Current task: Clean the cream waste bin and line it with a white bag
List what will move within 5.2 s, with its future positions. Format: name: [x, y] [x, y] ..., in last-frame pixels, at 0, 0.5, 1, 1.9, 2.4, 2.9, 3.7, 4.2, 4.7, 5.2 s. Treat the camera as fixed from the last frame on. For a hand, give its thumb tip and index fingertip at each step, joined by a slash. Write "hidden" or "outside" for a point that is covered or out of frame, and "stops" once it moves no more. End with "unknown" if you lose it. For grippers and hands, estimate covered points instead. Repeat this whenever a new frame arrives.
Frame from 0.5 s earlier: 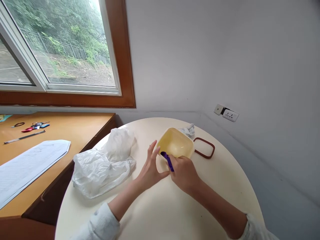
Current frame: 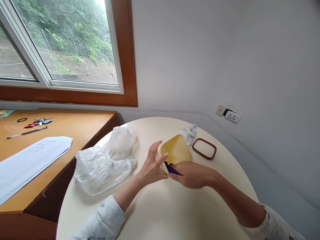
cream waste bin: [174, 155] [177, 157] [174, 156] [168, 152] [171, 158] [170, 154] [173, 153] [166, 152] [169, 157] [169, 155]
purple cloth: [173, 169] [175, 172] [178, 175] [165, 169] [163, 165] [174, 167] [169, 162] [163, 169] [159, 161] [203, 148]
left hand: [170, 172]/[168, 154] [170, 171]/[175, 155] [166, 171]/[170, 147] [166, 170]/[153, 146] [167, 173]/[161, 150] [164, 172]/[157, 141] [167, 173]/[158, 148] [165, 168]/[151, 142] [167, 171]/[155, 146] [168, 174]/[151, 143]
right hand: [171, 173]/[176, 181] [169, 171]/[170, 169] [183, 181]/[171, 179] [168, 176]/[163, 177] [165, 168]/[163, 168] [185, 169]/[174, 170] [168, 164]/[166, 162] [166, 172]/[160, 174] [164, 168]/[163, 166] [206, 148]/[202, 155]

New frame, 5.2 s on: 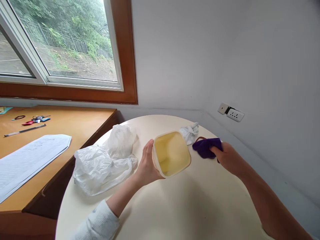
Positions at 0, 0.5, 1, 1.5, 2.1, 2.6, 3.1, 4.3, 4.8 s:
cream waste bin: [171, 155] [164, 151] [164, 147] [168, 151] [161, 145] [157, 136] stops
purple cloth: [206, 147] [168, 134] [166, 170] [200, 124] [203, 157] [203, 162] [187, 202] [161, 166] [155, 174]
brown bin rim ring: [205, 146] [205, 146] [205, 146] [205, 146] [205, 146] [207, 150] [178, 174] [164, 181] [164, 182]
left hand: [170, 174]/[152, 142] [166, 168]/[146, 136] [164, 168]/[144, 135] [167, 170]/[147, 135] [162, 156]/[141, 134] [153, 152]/[143, 139] [161, 161]/[163, 158] [157, 160]/[163, 159] [153, 158]/[158, 161]
right hand: [209, 147]/[205, 154] [172, 142]/[164, 126] [174, 167]/[159, 167] [200, 124]/[194, 121] [207, 157]/[200, 154] [207, 163]/[203, 160] [188, 194]/[184, 196] [164, 170]/[160, 156] [157, 178]/[148, 162]

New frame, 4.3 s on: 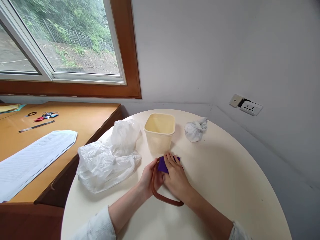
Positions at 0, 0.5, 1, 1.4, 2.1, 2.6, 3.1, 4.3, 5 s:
purple cloth: [165, 165] [158, 174] [161, 213] [197, 167] [179, 201] [154, 205] [207, 156] [211, 154] [211, 154]
brown bin rim ring: [167, 182] [167, 183] [166, 179] [169, 187] [163, 177] [165, 179] [168, 183] [209, 157] [215, 156]
left hand: [160, 159]/[167, 157] [156, 157]/[162, 159] [159, 165]/[163, 156] [166, 168]/[170, 160] [155, 159]/[160, 156] [154, 160]/[160, 157] [158, 161]/[162, 158] [171, 169]/[176, 163] [163, 170]/[168, 166]
right hand: [168, 169]/[164, 154] [161, 179]/[151, 161] [166, 222]/[149, 215] [194, 164]/[185, 163] [188, 211]/[173, 186] [162, 219]/[144, 192] [209, 153]/[204, 151] [225, 163]/[224, 153] [227, 161]/[226, 154]

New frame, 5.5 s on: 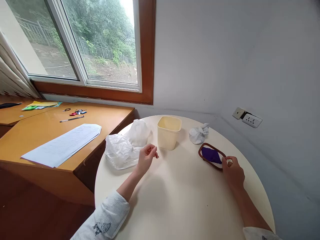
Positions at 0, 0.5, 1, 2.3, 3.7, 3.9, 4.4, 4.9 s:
loose white plastic bag: [127, 145] [127, 145] [137, 152] [168, 176] [162, 172] [162, 174] [165, 173] [163, 167]
left hand: [157, 147]/[156, 152] [123, 150]/[131, 143] [135, 134]/[131, 137] [148, 159]/[151, 149] [159, 180]/[166, 172] [158, 180]/[162, 173] [141, 167]/[144, 170] [130, 160]/[136, 162]
right hand: [223, 159]/[225, 160] [200, 163]/[202, 166] [157, 156]/[163, 145] [190, 165]/[188, 161] [175, 176]/[170, 165] [157, 196]/[153, 162] [184, 178]/[180, 178] [196, 179]/[191, 173]

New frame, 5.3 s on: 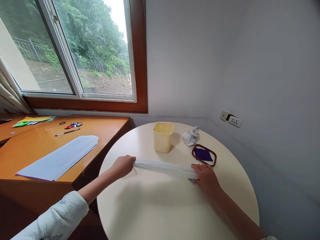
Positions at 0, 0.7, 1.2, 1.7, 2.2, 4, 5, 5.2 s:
cream waste bin: [163, 137] [163, 137] [163, 137] [163, 137] [163, 136] [177, 154] [179, 157] [179, 157]
loose white plastic bag: [164, 168] [192, 177] [187, 166] [191, 158] [208, 154] [190, 120] [185, 131] [180, 129]
left hand: [128, 164]/[131, 167] [140, 176]/[144, 176] [132, 173]/[134, 175] [140, 157]/[136, 161] [161, 145]/[152, 130] [161, 153]/[165, 145] [176, 122]/[175, 120] [171, 120]/[170, 119]
right hand: [197, 175]/[191, 167] [187, 174]/[175, 178] [201, 159]/[202, 162] [210, 156]/[212, 158] [226, 155]/[227, 158] [189, 118]/[189, 116] unknown

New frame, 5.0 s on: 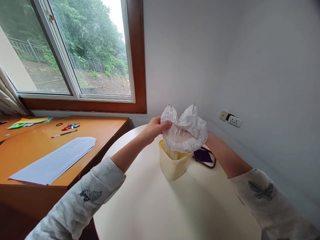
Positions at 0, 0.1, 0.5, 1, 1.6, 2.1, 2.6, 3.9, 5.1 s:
loose white plastic bag: [183, 132] [178, 131] [177, 129] [178, 137] [178, 143] [177, 148] [176, 152] [172, 160] [172, 168]
left hand: [174, 123]/[173, 122] [169, 121]/[168, 120] [167, 122]/[168, 120] [148, 148]/[148, 148] [149, 135]/[149, 137] [140, 141]/[142, 141] [138, 141]/[139, 138] [153, 158]/[153, 151] [173, 161]/[164, 142]

